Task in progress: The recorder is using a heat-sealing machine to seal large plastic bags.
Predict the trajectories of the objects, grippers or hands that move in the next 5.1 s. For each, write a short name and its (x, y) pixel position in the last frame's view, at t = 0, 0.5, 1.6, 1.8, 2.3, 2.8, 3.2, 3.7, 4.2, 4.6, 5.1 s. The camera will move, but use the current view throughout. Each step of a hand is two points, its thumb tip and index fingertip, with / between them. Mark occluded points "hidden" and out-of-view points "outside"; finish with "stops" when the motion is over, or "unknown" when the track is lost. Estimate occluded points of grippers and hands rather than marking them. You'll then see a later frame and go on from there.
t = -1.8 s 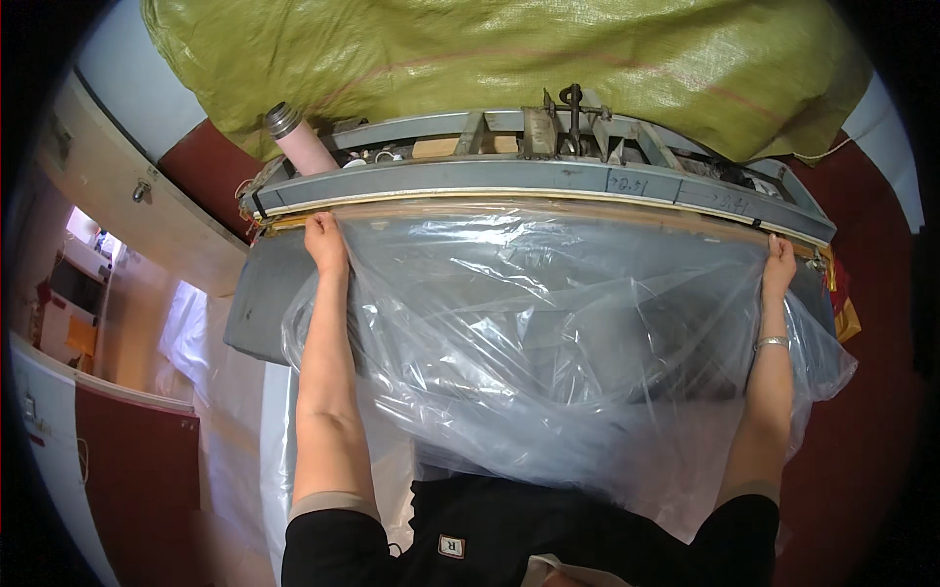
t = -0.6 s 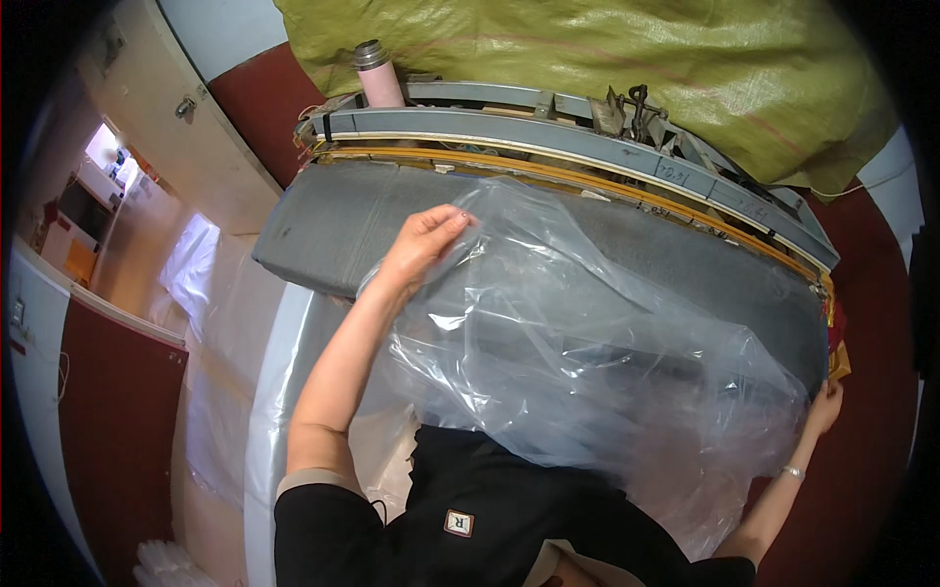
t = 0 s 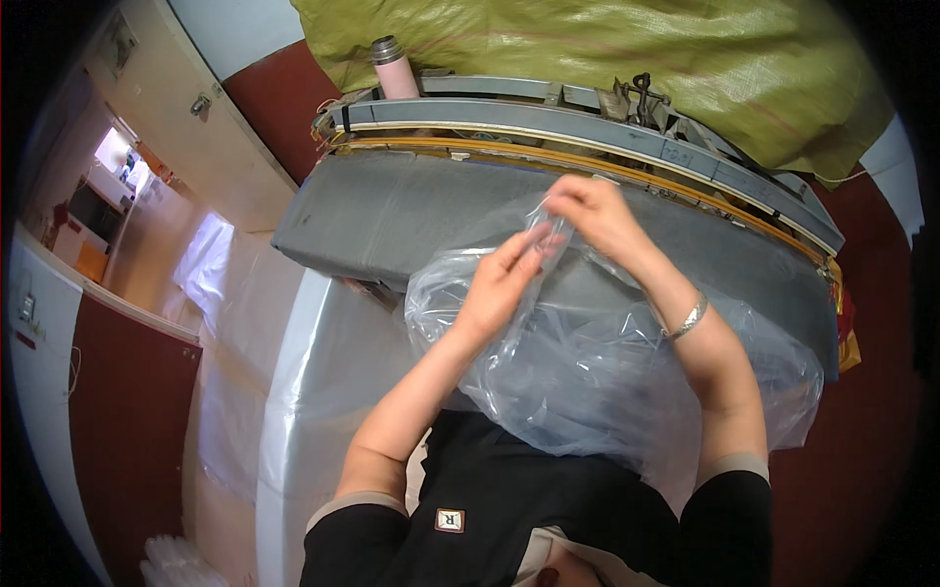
large clear plastic bag: (602, 367) (664, 355) (625, 326) (689, 324) (705, 354) (648, 367) (618, 340) (590, 356) (595, 291) (595, 320) (597, 326)
left hand: (533, 243)/(550, 228) (382, 362)/(345, 362) (356, 190)/(345, 177) (380, 157)/(379, 159) (673, 418)/(668, 415) (538, 441)/(555, 423) (354, 266)/(353, 267) (444, 305)/(472, 273) (348, 163)/(368, 144) (442, 230)/(442, 214) (472, 215)/(466, 217)
right hand: (548, 204)/(545, 202) (834, 322)/(831, 323) (832, 343)/(829, 348) (834, 342)/(832, 348) (834, 335)/(833, 343) (832, 330)/(832, 339) stops

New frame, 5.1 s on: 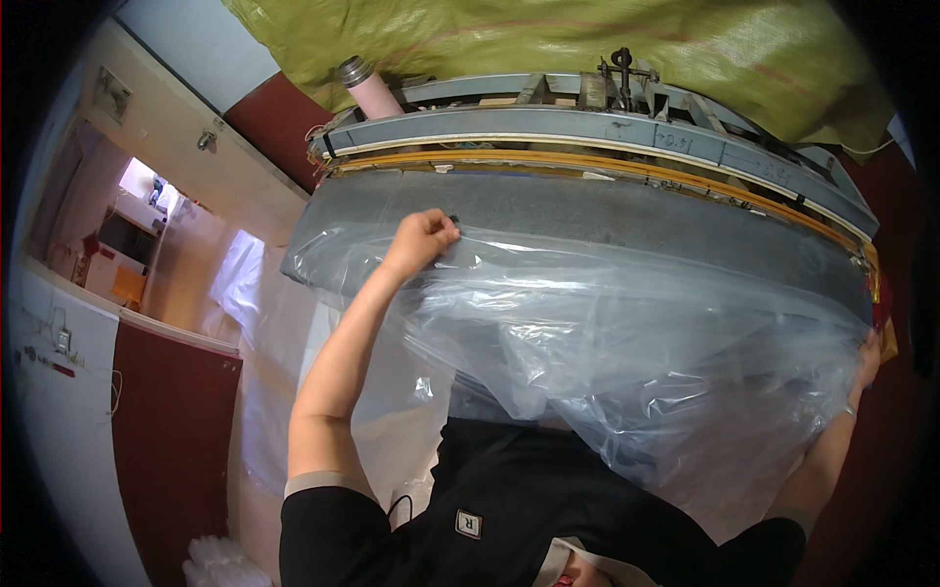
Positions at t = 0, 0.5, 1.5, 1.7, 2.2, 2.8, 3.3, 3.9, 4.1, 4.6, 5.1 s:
large clear plastic bag: (602, 338) (604, 354) (614, 287) (617, 282) (584, 284) (591, 321) (607, 337) (612, 318) (625, 341) (627, 359) (639, 354)
left hand: (456, 232)/(452, 234) (464, 246)/(456, 242) (396, 158)/(394, 166) (379, 164)/(377, 168) (381, 177)/(377, 173) (353, 264)/(349, 249) (424, 309)/(434, 314) (430, 219)/(426, 197) (469, 266)/(459, 223) (510, 243)/(506, 206) (534, 194)/(512, 180)
right hand: (872, 330)/(870, 331) (905, 368)/(903, 364) (842, 237)/(843, 247) (850, 244)/(851, 250) (812, 183)/(816, 179) (793, 285)/(802, 292) (824, 318)/(828, 328) (830, 335)/(834, 343) (838, 372)/(842, 380) (826, 430)/(829, 437) (820, 454)/(821, 459)

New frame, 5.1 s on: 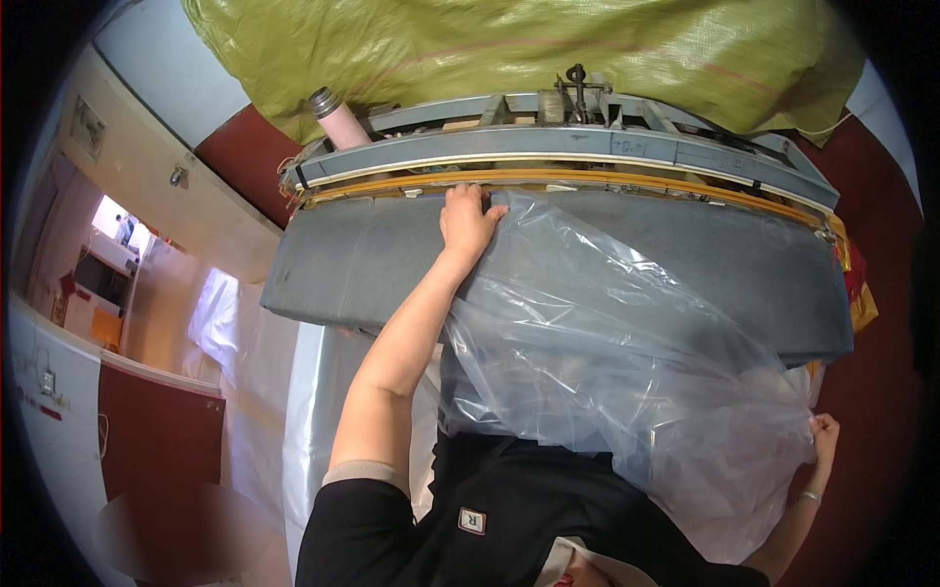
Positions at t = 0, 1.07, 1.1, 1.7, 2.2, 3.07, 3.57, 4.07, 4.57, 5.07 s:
large clear plastic bag: (617, 352) (599, 321) (596, 319) (587, 297) (581, 303) (545, 394) (563, 337) (445, 406) (520, 376) (501, 422)
large clear plastic bag: hidden hidden hidden hidden hidden hidden (269, 471) (269, 471) (318, 498) (289, 517)
left hand: (501, 211)/(479, 199) (372, 195)/(372, 204) (367, 195)/(368, 204) (358, 189)/(354, 194) (374, 222)/(359, 219) (457, 330)/(437, 256) (515, 458)/(526, 438) (285, 482)/(304, 479) (313, 553)/(311, 555) (278, 479)/(280, 475)
right hand: (812, 421)/(815, 426) (800, 239)/(799, 243) (794, 230)/(794, 235) (790, 212)/(791, 219) (784, 212)/(783, 215) (538, 245)/(499, 186) (599, 91)/(590, 93) (516, 47)/(513, 47) (464, 198)/(466, 206) (436, 270)/(433, 268)

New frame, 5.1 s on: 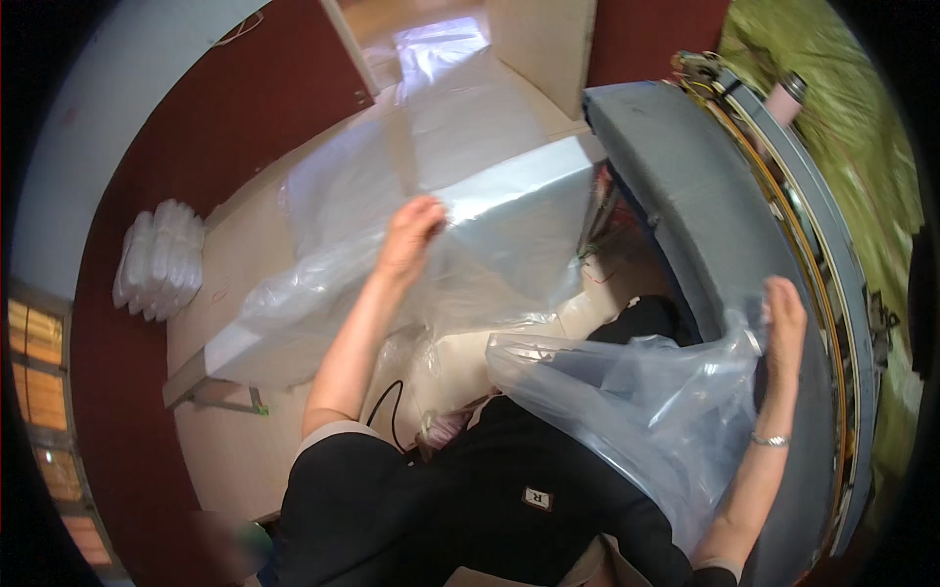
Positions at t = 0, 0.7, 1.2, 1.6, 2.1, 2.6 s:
large clear plastic bag: (668, 411) (666, 434) (699, 459) (698, 462) (701, 465) (708, 470)
large clear plastic bag: (389, 257) (630, 233) (655, 256) (662, 274) (661, 307) (662, 315)
left hand: (428, 217)/(432, 215) (637, 20)/(638, 19) (785, 319)/(787, 306) (775, 292)/(771, 294) (748, 287)/(746, 293) (712, 280)/(710, 284)
right hand: (776, 290)/(770, 282) (736, 315)/(733, 318) (791, 329)/(799, 331) (784, 343)/(781, 340) (773, 336)/(767, 337) (780, 336)/(779, 330)

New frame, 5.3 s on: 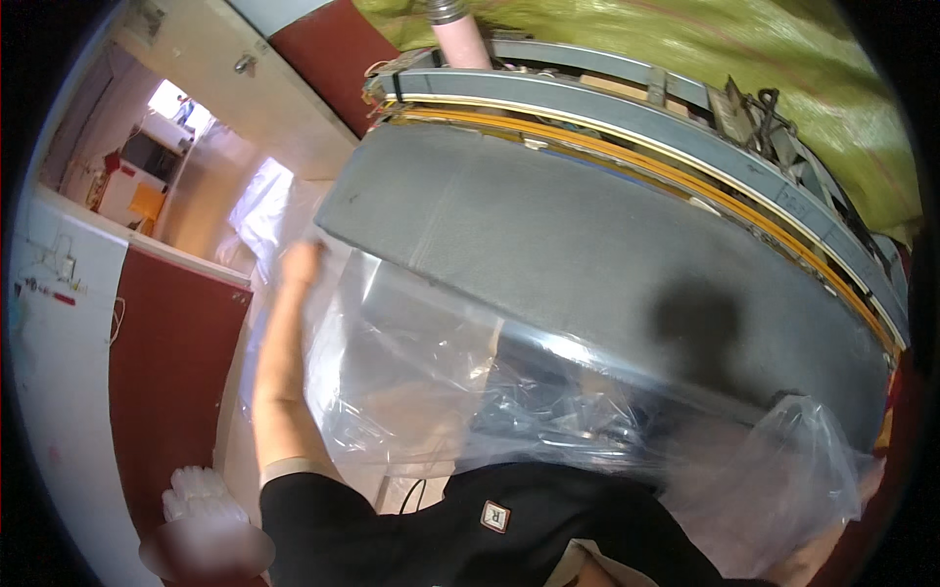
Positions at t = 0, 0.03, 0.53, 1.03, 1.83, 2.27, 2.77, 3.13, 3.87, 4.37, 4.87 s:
large clear plastic bag: (529, 396) (533, 383) (624, 336) (634, 358) (669, 405) (623, 421) (618, 395) (612, 367) (639, 375) (679, 350) (688, 318)
left hand: (316, 245)/(315, 246) (292, 220)/(290, 221) (372, 165)/(357, 155) (643, 500)/(672, 474) (576, 407)/(567, 379) (396, 327)/(416, 305) (177, 152)/(173, 148) (418, 245)/(412, 210) (501, 193)/(495, 186) (421, 137)/(420, 144) (430, 111)/(427, 121)
right hand: (903, 407)/(902, 405) (903, 407)/(902, 405) (872, 446)/(872, 449) (877, 428)/(871, 435) (878, 421)/(875, 423) (877, 419)/(874, 423) (877, 421)/(874, 425) (876, 423)/(873, 431) (879, 470)/(877, 463) (881, 353)/(877, 357) (884, 335)/(881, 341)

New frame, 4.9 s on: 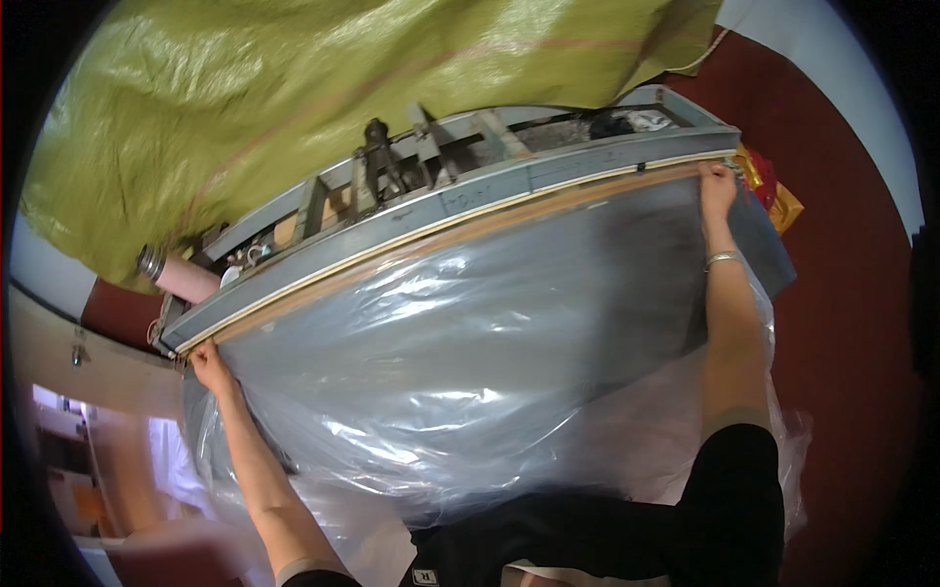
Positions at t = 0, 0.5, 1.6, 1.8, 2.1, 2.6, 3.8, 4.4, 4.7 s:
large clear plastic bag: (477, 360) (439, 388) (538, 384) (563, 375) (475, 484) (433, 490) (494, 416) (506, 397) (489, 377)
left hand: (205, 340)/(209, 349) (204, 348)/(202, 349) (485, 528)/(478, 504) (422, 497)/(421, 486) (185, 527)/(193, 510) (129, 502)/(130, 500) (309, 345)/(307, 345) (237, 339)/(246, 344) (223, 345)/(227, 350)
right hand: (705, 162)/(708, 168) (716, 154)/(720, 152) (747, 239)/(753, 241) (759, 233)/(764, 236) (751, 228)/(757, 234) (747, 226)/(751, 231) (802, 290)/(802, 296) (784, 207)/(787, 216) (708, 170)/(711, 176)

